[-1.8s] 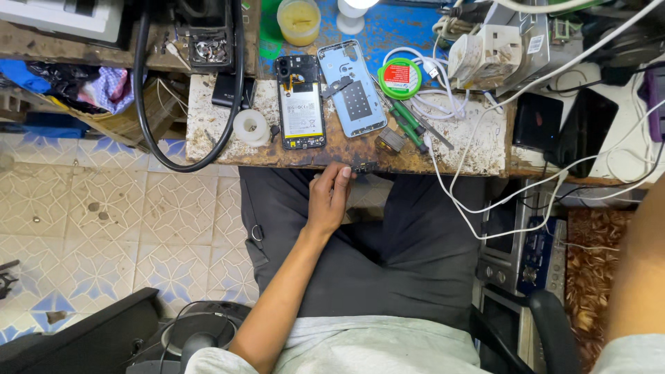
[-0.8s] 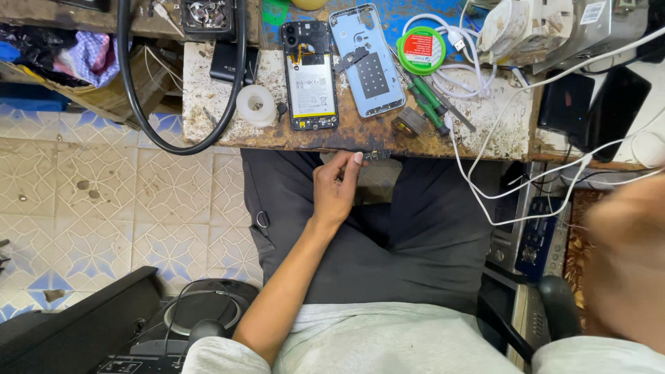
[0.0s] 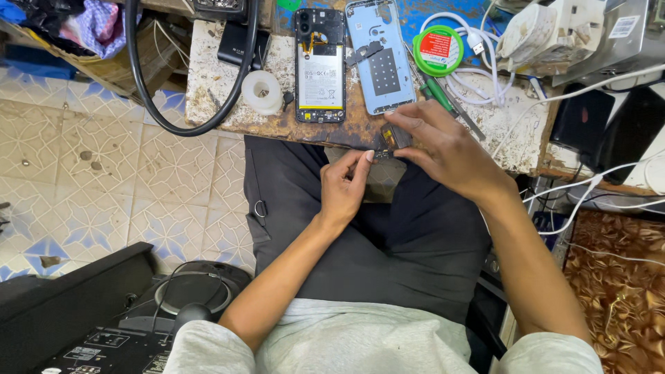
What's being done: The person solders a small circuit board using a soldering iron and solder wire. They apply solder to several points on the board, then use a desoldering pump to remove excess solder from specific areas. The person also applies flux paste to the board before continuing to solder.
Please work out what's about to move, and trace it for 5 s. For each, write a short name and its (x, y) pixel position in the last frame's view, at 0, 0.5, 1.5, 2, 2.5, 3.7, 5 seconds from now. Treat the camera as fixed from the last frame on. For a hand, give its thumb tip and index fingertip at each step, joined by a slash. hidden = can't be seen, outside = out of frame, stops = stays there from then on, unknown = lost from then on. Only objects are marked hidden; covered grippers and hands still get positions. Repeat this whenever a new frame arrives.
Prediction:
left hand: (369, 155)/(378, 162) (367, 155)/(377, 161) (355, 157)/(365, 167) (201, 55)/(209, 42) (284, 102)/(278, 80) (381, 169)/(380, 171) (371, 156)/(381, 159)
right hand: (394, 152)/(385, 118) (388, 151)/(382, 116) (413, 159)/(427, 114) (448, 219)/(454, 205) (425, 228)/(420, 218) (390, 179)/(379, 187) (386, 169)/(381, 188)

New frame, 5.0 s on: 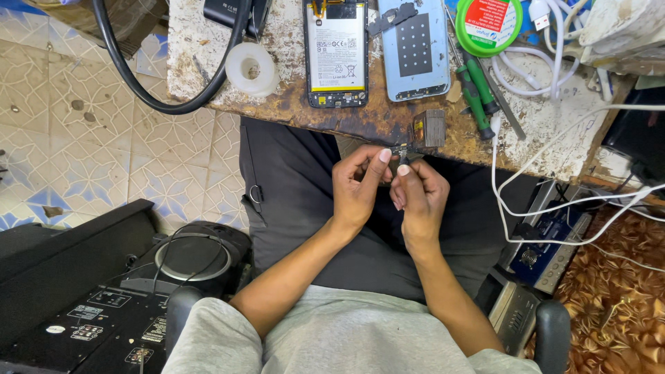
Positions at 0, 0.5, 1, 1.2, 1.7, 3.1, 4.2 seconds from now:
left hand: (386, 151)/(397, 155) (389, 153)/(396, 156) (405, 152)/(409, 163) (398, 152)/(402, 161) (393, 156)/(404, 165) (400, 157)/(402, 186) (406, 161)/(409, 191)

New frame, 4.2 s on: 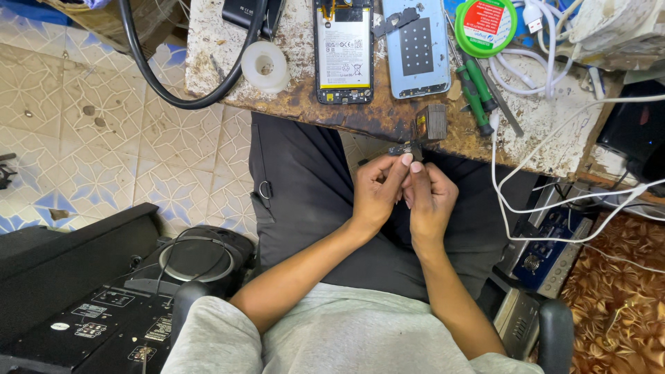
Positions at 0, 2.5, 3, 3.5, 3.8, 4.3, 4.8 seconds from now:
soldering iron with black and clear handle: hidden (557, 93) (266, 24) (266, 9) (327, 27) (398, 163) (261, 74)
left hand: (409, 155)/(411, 184) (407, 157)/(420, 168) (397, 169)/(400, 196) (397, 167)/(398, 195) (405, 156)/(417, 167) (406, 156)/(414, 168) (409, 162)/(408, 159)
right hand: (415, 163)/(403, 187) (563, 177)/(570, 134) (280, 89)/(235, 61) (237, 102)/(236, 37) (308, 89)/(294, 47) (391, 235)/(397, 178) (265, 120)/(247, 101)

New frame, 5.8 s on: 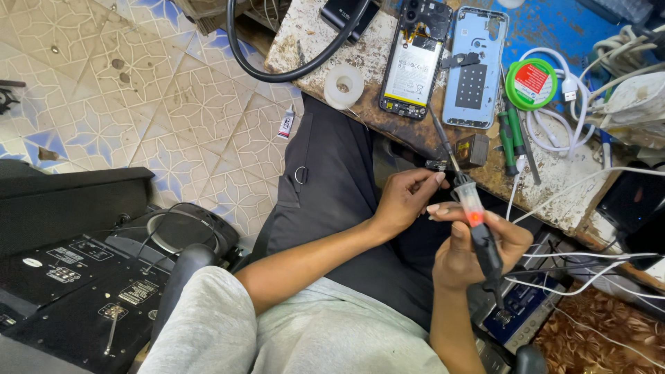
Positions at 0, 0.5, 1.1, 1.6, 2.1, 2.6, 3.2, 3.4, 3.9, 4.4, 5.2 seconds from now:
soldering iron with black and clear handle: (473, 214) (465, 224) (447, 196) (441, 193) (440, 193) (440, 192) (507, 224) (559, 255) (558, 276) (549, 266) (519, 251)
right hand: (457, 228)/(489, 218) (463, 233)/(483, 228) (460, 199)/(470, 204) (452, 195)/(461, 199) (449, 195)/(458, 197) (447, 193)/(457, 196) (520, 227)/(530, 231) (573, 264)/(583, 268) (568, 280)/(585, 286) (552, 266)/(571, 272) (516, 256)/(533, 256)

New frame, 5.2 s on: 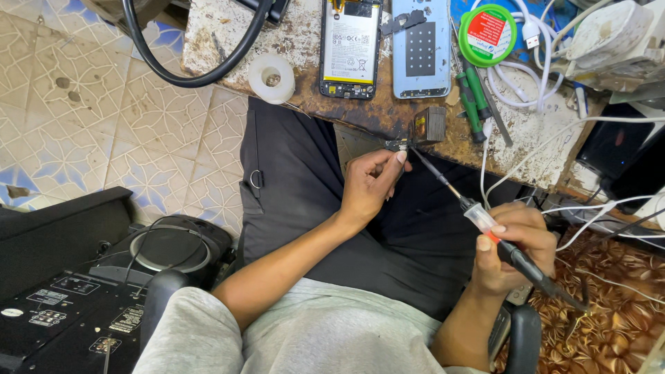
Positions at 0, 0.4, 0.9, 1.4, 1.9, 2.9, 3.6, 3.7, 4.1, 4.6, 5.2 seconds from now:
soldering iron with black and clear handle: (487, 229) (479, 225) (478, 224) (479, 223) (484, 221) (479, 222) (476, 225) (474, 224) (474, 229) (504, 237) (501, 202)
right hand: (483, 236)/(502, 231) (474, 233)/(489, 229) (475, 233)/(491, 230) (475, 231)/(492, 227) (482, 228)/(499, 224) (477, 228)/(494, 226) (473, 234)/(491, 230) (471, 235)/(489, 231) (470, 239)/(487, 236) (501, 249)/(525, 245) (500, 214)/(512, 199)

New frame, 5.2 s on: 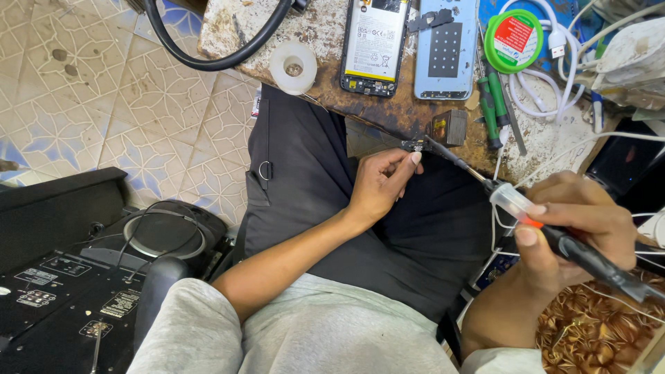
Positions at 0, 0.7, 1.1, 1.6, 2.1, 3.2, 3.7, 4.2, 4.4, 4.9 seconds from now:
soldering iron with black and clear handle: (523, 211) (490, 197) (488, 196) (492, 202) (411, 183) (425, 173) (424, 173) (426, 173) (474, 182) (529, 205)
left hand: (417, 155)/(419, 176) (415, 155)/(417, 175) (415, 155)/(417, 174) (413, 155)/(417, 175) (416, 154)/(419, 164) (412, 160)/(407, 175) (412, 160)/(406, 176) (413, 159)/(408, 175) stops
right hand: (521, 223)/(534, 208) (489, 206)/(498, 196) (484, 206)/(495, 196) (488, 215)/(497, 200) (403, 194)/(419, 188) (424, 178)/(443, 169) (423, 178)/(443, 169) (427, 182)/(446, 170) (478, 200)/(504, 185) (535, 218)/(554, 204)

